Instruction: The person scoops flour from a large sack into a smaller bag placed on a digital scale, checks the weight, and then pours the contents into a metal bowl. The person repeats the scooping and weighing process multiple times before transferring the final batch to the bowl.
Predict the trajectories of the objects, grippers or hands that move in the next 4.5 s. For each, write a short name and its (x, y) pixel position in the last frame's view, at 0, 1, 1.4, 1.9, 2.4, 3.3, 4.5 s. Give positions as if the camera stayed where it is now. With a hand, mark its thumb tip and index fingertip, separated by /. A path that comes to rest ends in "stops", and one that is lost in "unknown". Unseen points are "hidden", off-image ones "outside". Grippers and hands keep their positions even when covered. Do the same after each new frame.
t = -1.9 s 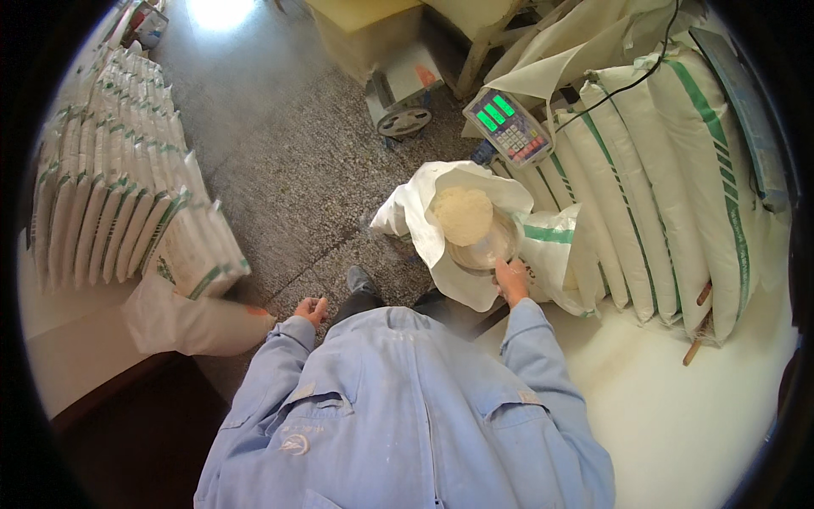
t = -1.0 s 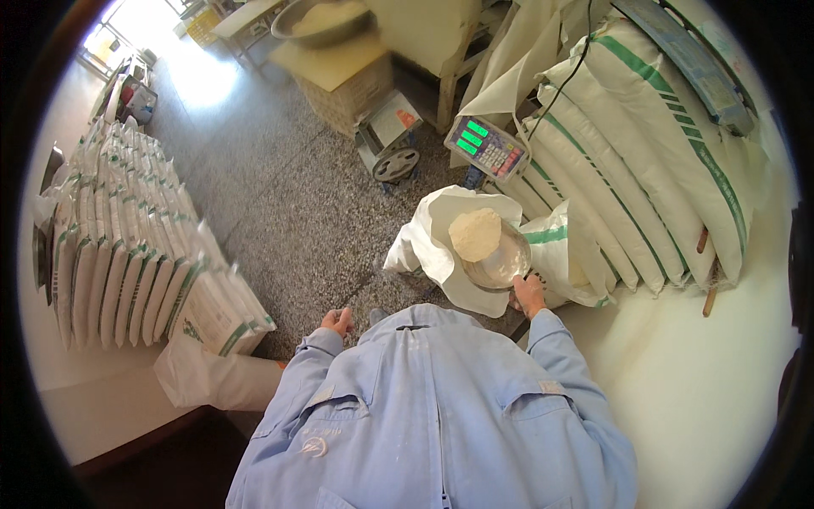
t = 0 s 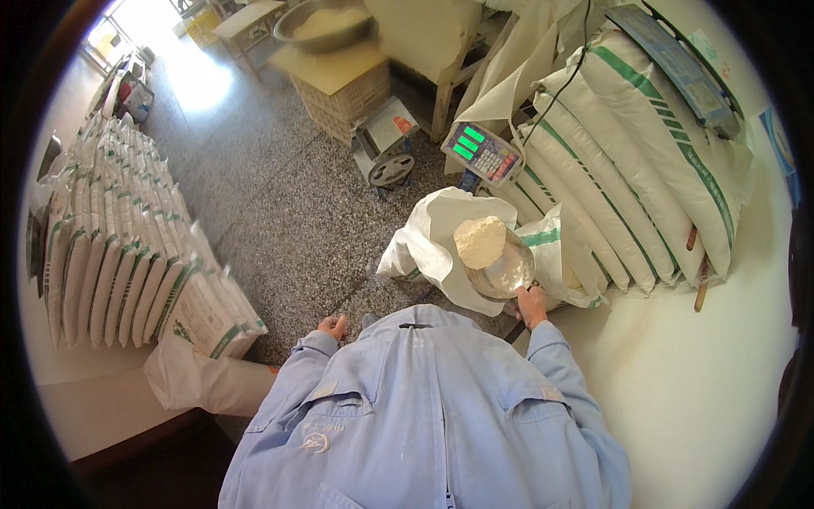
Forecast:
metal flour scoop: (495, 257) (574, 273) (590, 270) hidden hidden hidden hidden
white woven sack with green stripe: (432, 246) (432, 246) (432, 246) (432, 246) (432, 246) (459, 249) (370, 200)
left hand: (345, 316)/(341, 324) (350, 314)/(344, 322) (354, 322)/(350, 333) (369, 309)/(363, 317) (322, 266)/(314, 272) (460, 287)/(421, 270) (314, 203)/(317, 226)
right hand: (518, 288)/(514, 295) (587, 312)/(583, 315) (610, 284)/(615, 290) (517, 267)/(527, 269) (515, 275)/(521, 282) (514, 248)/(535, 244) (487, 155)/(479, 158)

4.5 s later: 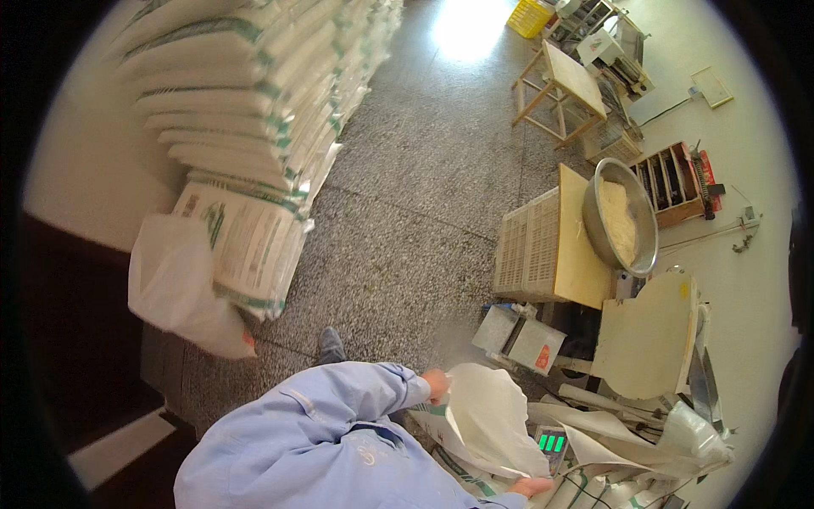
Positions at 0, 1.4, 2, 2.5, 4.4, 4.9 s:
white woven sack with green stripe: (481, 426) (529, 51) outside outside (521, 21) (528, 14)
left hand: (457, 384)/(436, 397) (517, 21)/(513, 30) outside outside (511, 4)/(504, 13) (537, 15)/(529, 21)
right hand: (548, 476)/(543, 465) (603, 87)/(595, 84) (548, 13)/(546, 13) (543, 1)/(544, 1) (556, 37)/(555, 38) (588, 59)/(588, 66)

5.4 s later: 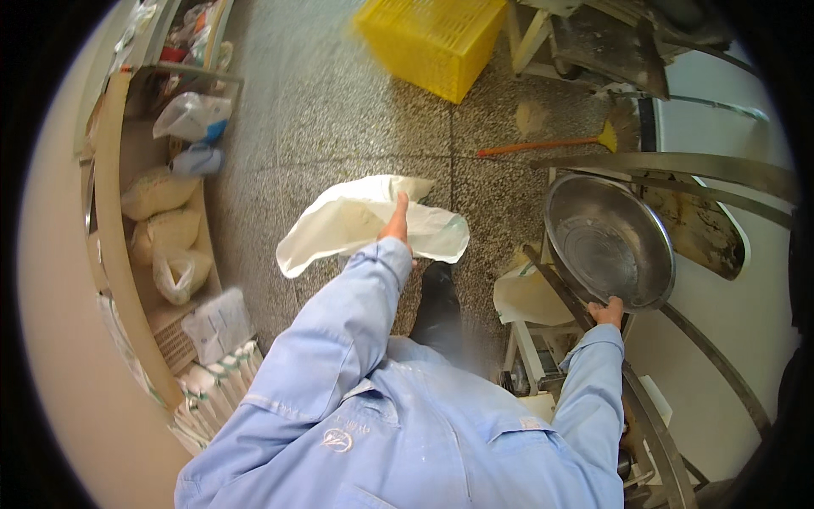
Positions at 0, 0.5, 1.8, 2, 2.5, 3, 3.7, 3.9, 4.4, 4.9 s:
white woven sack with green stripe: (362, 223) (371, 219) (304, 203) (282, 195) (201, 164) (202, 87) (250, 8) (250, 9) (248, 5) outside
large stainless steel basin: (609, 244) (609, 239) (341, 99) (257, 43) outside hidden outside outside hidden hidden
left hand: (400, 192)/(391, 219) (378, 205)/(374, 220) (279, 203)/(292, 205) (258, 202)/(269, 203) (173, 173)/(183, 175) (164, 111)/(173, 113) (229, 23)/(238, 25) (226, 24)/(236, 25) (225, 13)/(234, 13) outside
right hand: (615, 297)/(607, 301) (616, 289)/(612, 290) (319, 128)/(346, 123) (176, 9)/(191, 0) unknown

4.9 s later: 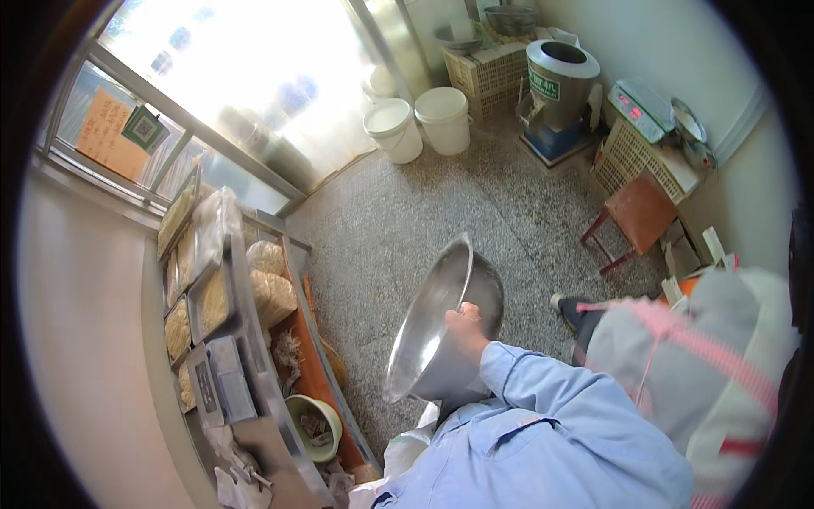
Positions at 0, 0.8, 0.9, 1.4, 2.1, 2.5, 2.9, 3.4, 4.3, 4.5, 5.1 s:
white woven sack with green stripe: (404, 452) (371, 252) (380, 231) (381, 211) (381, 221) (382, 223) (380, 224) (384, 217) (371, 194) (366, 190) (387, 193)
large stainless steel basin: (441, 324) (523, 189) (524, 184) (519, 154) (495, 145) (495, 156) (486, 148) stops
left hand: (377, 418)/(386, 414) (350, 268)/(359, 266) (357, 241)/(366, 239) (343, 220)/(351, 219) (330, 222)/(339, 229) (328, 220)/(337, 228) (326, 213)/(335, 223) (347, 228)/(353, 234) (360, 190)/(364, 216) (359, 180)/(355, 209) (398, 195)/(392, 191)
right hand: (452, 313)/(455, 319) (544, 161)/(548, 164) (551, 162)/(555, 164) (545, 179)/(547, 183) (517, 180)/(518, 183) (511, 200)/(516, 203) (516, 215)/(516, 220) (467, 194)/(465, 187) (411, 176)/(405, 170) (408, 175)/(400, 173) (440, 174)/(444, 172)

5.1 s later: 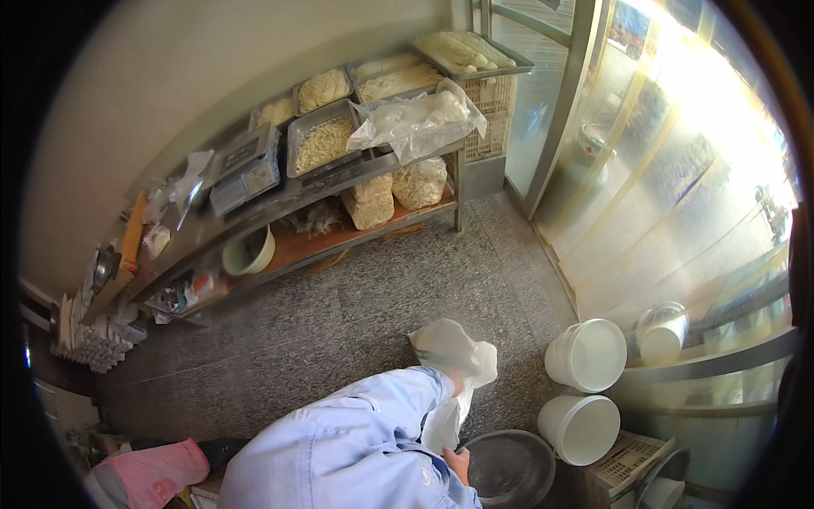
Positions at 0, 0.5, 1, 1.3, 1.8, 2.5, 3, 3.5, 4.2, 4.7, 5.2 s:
white woven sack with green stripe: (458, 369) (455, 372) (446, 361) (447, 359) (453, 364) (457, 350) (467, 353) (534, 394) outside outside outside
left hand: (453, 382)/(467, 371) (440, 393)/(446, 390) (429, 399)/(428, 400) (440, 396)/(456, 380) (449, 411)/(479, 381) (474, 386)/(474, 381) (503, 387)/(507, 379) (586, 507)/(625, 469) (510, 415)/(522, 433) (579, 441)/(571, 465) (652, 475)/(659, 453)
right hand: (445, 446)/(460, 443) (483, 432)/(481, 428) (449, 404)/(448, 403) (480, 397)/(478, 395) (481, 408)/(478, 404) (509, 417)/(509, 412) (465, 403)/(497, 394) (581, 450)/(569, 457) unknown

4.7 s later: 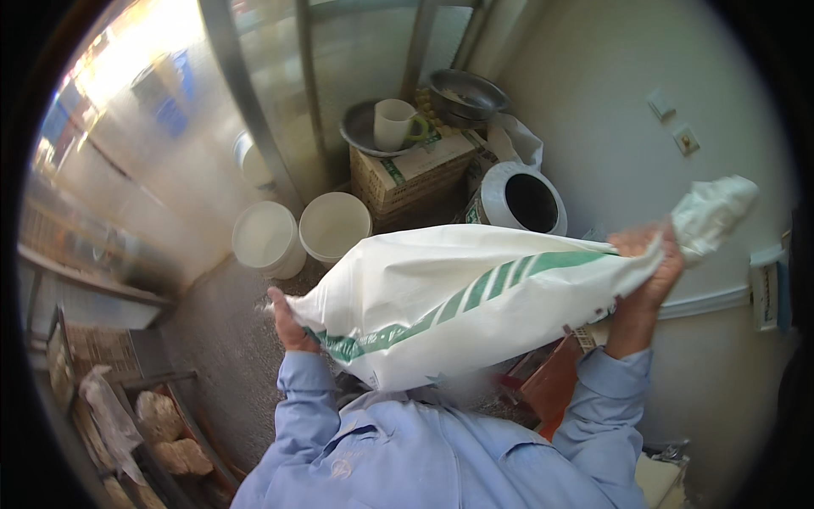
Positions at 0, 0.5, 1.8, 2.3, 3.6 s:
white woven sack with green stripe: (464, 299) (432, 240) (600, 196) (590, 224) (567, 171)
left hand: (274, 290)/(309, 284) (227, 245)/(226, 230) (634, 139)/(616, 142) (621, 177)/(608, 158) (572, 91)/(552, 112)
right hand: (667, 216)/(655, 242) (568, 168)/(557, 183) (589, 204)/(570, 171) (583, 180)/(572, 165) (665, 96)/(658, 97)

